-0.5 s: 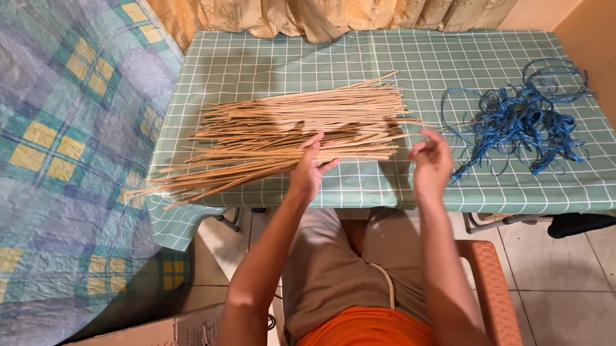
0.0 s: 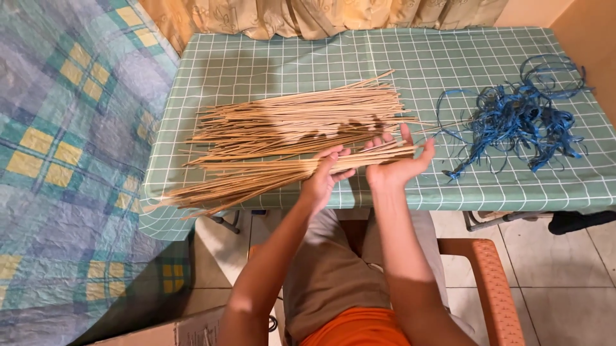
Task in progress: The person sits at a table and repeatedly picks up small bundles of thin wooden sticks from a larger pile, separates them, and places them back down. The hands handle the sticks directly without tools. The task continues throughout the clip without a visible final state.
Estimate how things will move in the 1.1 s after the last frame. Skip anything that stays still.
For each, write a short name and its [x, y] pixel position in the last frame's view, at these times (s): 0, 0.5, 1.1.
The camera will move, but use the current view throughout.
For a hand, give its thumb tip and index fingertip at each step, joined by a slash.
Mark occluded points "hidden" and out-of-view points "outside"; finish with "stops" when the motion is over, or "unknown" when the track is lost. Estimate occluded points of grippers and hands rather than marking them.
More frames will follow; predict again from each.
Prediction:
left hand: [335, 154]/[342, 147] [342, 158]/[354, 159] [345, 164]/[356, 156]
right hand: [434, 143]/[404, 128] [424, 156]/[409, 140] [425, 157]/[407, 146]

